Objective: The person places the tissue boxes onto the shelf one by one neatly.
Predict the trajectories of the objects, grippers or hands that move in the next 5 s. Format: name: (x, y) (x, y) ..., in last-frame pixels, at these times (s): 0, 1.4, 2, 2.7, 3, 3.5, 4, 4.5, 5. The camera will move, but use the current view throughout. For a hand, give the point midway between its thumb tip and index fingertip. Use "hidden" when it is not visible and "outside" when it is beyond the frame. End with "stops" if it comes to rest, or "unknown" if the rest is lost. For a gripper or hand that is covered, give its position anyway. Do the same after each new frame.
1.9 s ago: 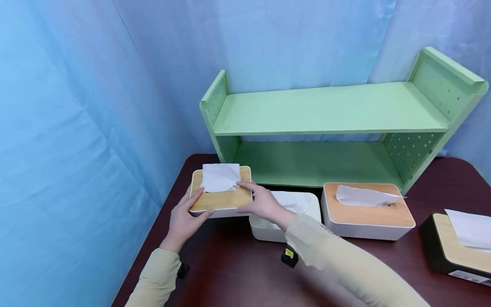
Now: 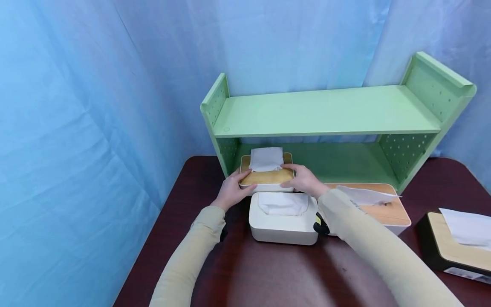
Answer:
small white tissue box with bamboo lid: (267, 171) (267, 171) (265, 169) (261, 163) stops
left hand: (258, 176) (260, 198) unknown
right hand: (284, 174) (284, 203) (280, 201) (275, 187) (274, 185) (274, 182) (276, 182) (282, 185) (287, 187)

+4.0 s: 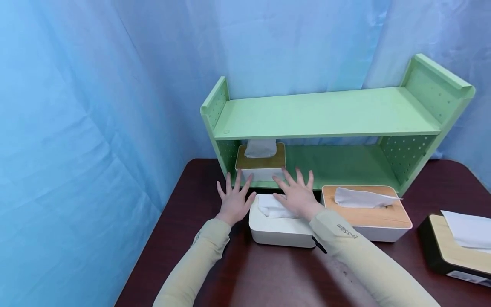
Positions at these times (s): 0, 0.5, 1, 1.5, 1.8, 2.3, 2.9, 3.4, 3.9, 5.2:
all-white tissue box: (283, 220) (283, 220) (283, 220) (283, 220) (283, 220) (283, 220) (283, 220) (284, 219) (284, 219) (279, 202)
left hand: (257, 183) (265, 190) (266, 192) (265, 200) (267, 206) (269, 214) (271, 217) (272, 218) (271, 218) (265, 205)
right hand: (276, 184) (282, 187) (287, 189) (295, 199) (295, 206) (291, 214) (295, 217) (297, 219) (298, 219) (303, 206)

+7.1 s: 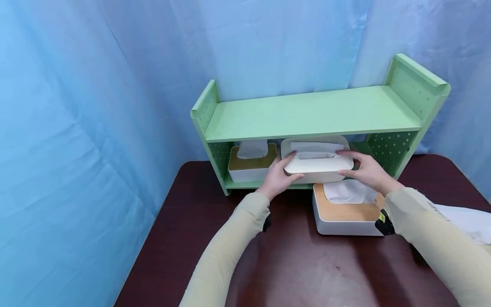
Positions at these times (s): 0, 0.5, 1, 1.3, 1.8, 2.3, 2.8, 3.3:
all-white tissue box: hidden (318, 163) (318, 164) (317, 163) (318, 163) (320, 162) (324, 159) (325, 155)

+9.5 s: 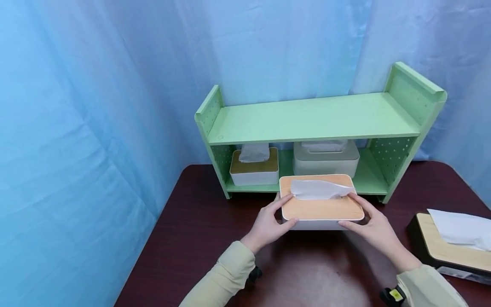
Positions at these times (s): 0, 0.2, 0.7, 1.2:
large white tissue box with orange wooden lid: (321, 201) (313, 201) (294, 188) (288, 166)
left hand: (299, 205) (291, 204) (272, 194) (258, 178)
right hand: (346, 205) (338, 203) (323, 193) (320, 174)

